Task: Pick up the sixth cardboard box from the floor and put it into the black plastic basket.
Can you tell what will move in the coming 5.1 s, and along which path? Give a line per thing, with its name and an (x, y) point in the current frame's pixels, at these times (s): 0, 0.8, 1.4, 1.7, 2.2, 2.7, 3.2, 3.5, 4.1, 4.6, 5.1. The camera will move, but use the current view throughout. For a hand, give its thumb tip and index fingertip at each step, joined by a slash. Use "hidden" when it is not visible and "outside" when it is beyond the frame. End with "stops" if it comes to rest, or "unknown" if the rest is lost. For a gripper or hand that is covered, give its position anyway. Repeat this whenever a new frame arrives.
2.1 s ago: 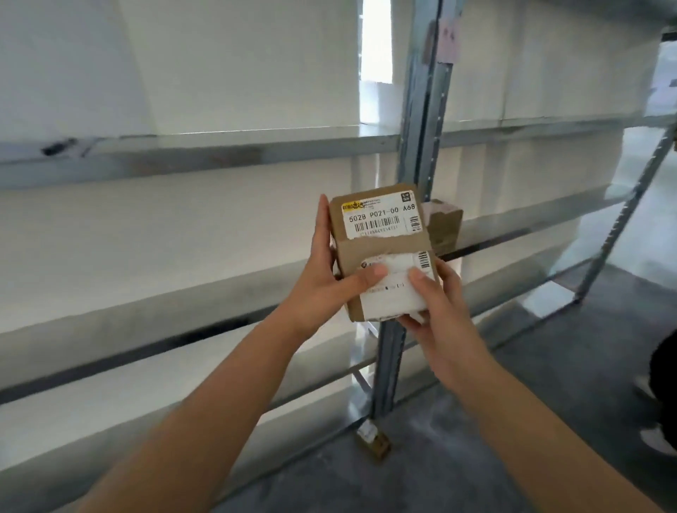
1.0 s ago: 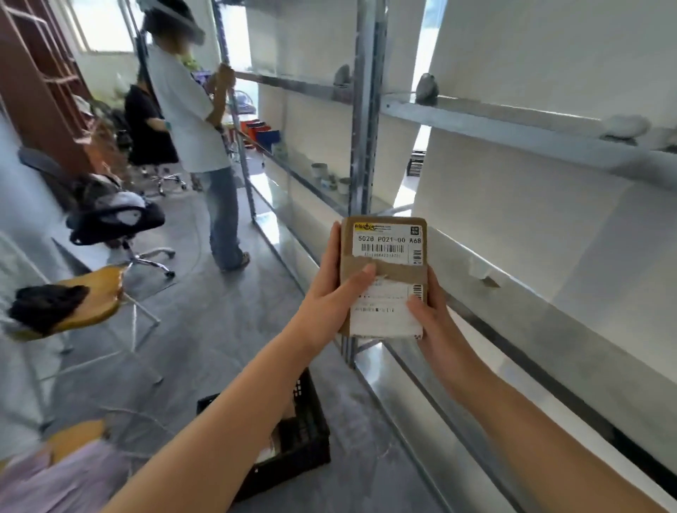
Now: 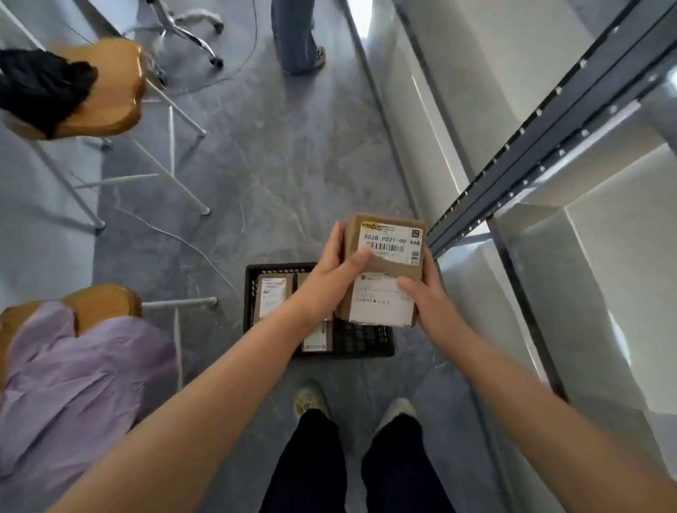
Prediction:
small cardboard box with yellow-marked label: (383, 271) (357, 331) (350, 332) (350, 331) (350, 331) (350, 331) hidden hidden hidden hidden hidden
left hand: (368, 244)/(341, 217) (342, 316)/(337, 316) (345, 320)/(335, 321) (351, 318)/(347, 319) (364, 206)/(365, 203) outside unknown
right hand: (396, 279)/(404, 240) (369, 317)/(369, 315) (362, 321)/(359, 322) (369, 313)/(369, 313) (417, 206)/(414, 196) unknown

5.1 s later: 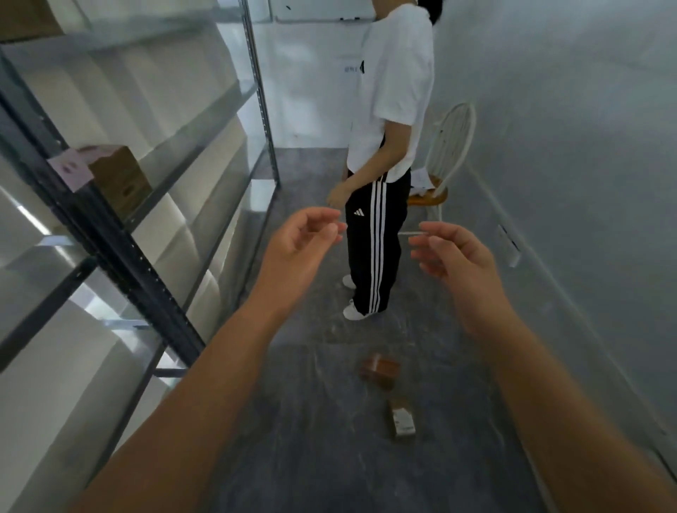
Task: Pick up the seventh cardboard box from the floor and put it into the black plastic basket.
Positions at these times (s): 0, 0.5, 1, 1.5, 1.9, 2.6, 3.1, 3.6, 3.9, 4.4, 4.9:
red-striped cardboard box labelled J4-J06: (380, 371) (380, 371) (380, 371) (380, 371) (380, 371) (399, 323) (444, 233) (477, 153) (465, 129) (449, 140) (362, 143)
left hand: (330, 225)/(341, 215) (390, 181)/(398, 173) (398, 194)/(405, 190) (390, 299)/(393, 297) (376, 358)/(366, 354) (389, 310)/(384, 317) (431, 227)/(424, 217) (456, 141)/(427, 139) (459, 136)/(442, 120) (435, 135)/(436, 109) (374, 151)/(327, 133)
right hand: (431, 238)/(419, 227) (461, 191)/(453, 182) (438, 206)/(433, 199) (414, 305)/(412, 300) (402, 368)/(404, 363) (416, 328)/(417, 323) (464, 237)/(468, 239) (496, 159)/(498, 174) (476, 147)/(494, 153) (491, 116)/(460, 116) (397, 142)/(376, 132)

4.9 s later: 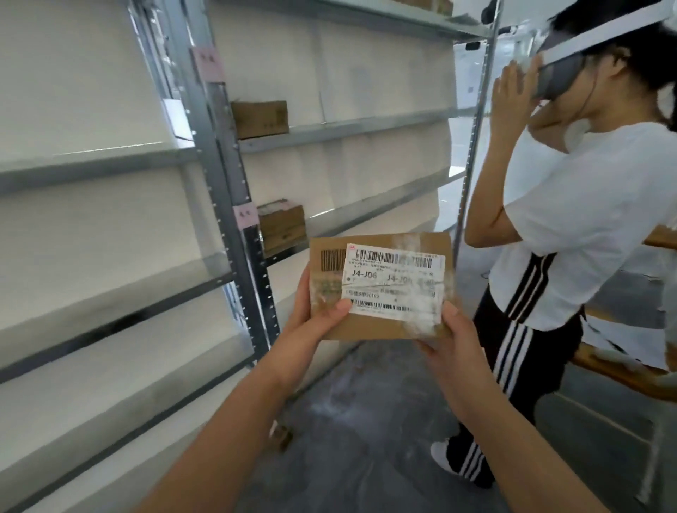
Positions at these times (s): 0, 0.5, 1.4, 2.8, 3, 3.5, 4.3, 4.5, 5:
red-striped cardboard box labelled J4-J06: (382, 287) (85, 355) hidden hidden hidden hidden outside outside hidden
left hand: (352, 306)/(334, 264) outside/(14, 347) unknown
right hand: (430, 303)/(424, 279) (126, 360)/(156, 310) unknown

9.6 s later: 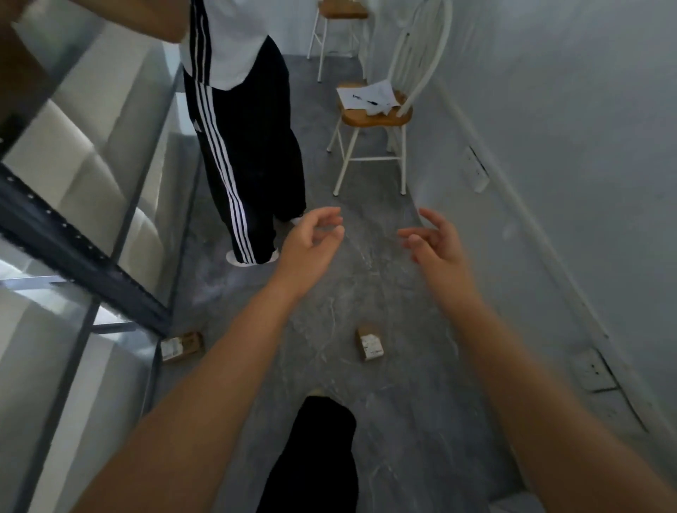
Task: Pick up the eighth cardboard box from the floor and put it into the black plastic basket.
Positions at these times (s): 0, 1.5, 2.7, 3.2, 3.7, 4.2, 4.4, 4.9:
small cardboard box marked 7917: (369, 343) (377, 312) outside outside hidden hidden hidden hidden
left hand: (341, 228)/(343, 210) (372, 328)/(368, 312) outside outside unknown
right hand: (409, 237)/(417, 210) (382, 323)/(384, 322) outside outside unknown

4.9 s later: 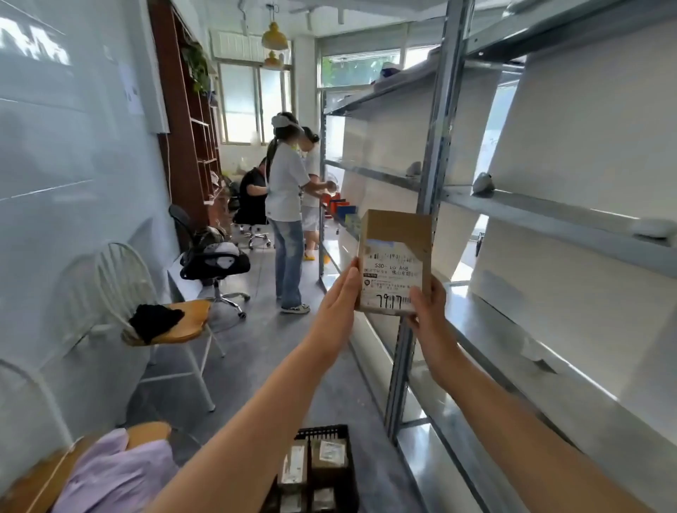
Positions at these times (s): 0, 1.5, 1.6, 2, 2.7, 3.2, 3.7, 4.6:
small cardboard box marked 7917: (395, 262) (327, 463) (327, 476) (333, 491) (336, 486) (336, 486) hidden hidden
left hand: (359, 265)/(377, 259) (318, 461)/(312, 452) (319, 475)/(314, 466) (324, 492)/(319, 481) (314, 463)/(309, 460) (320, 341)/(323, 339) (418, 288)/(426, 283) unknown
right hand: (403, 285)/(415, 272) (335, 468)/(335, 465) (335, 478)/(333, 476) (342, 489)/(341, 492) (349, 460)/(353, 463) (364, 351)/(362, 346) (466, 310)/(466, 302) unknown

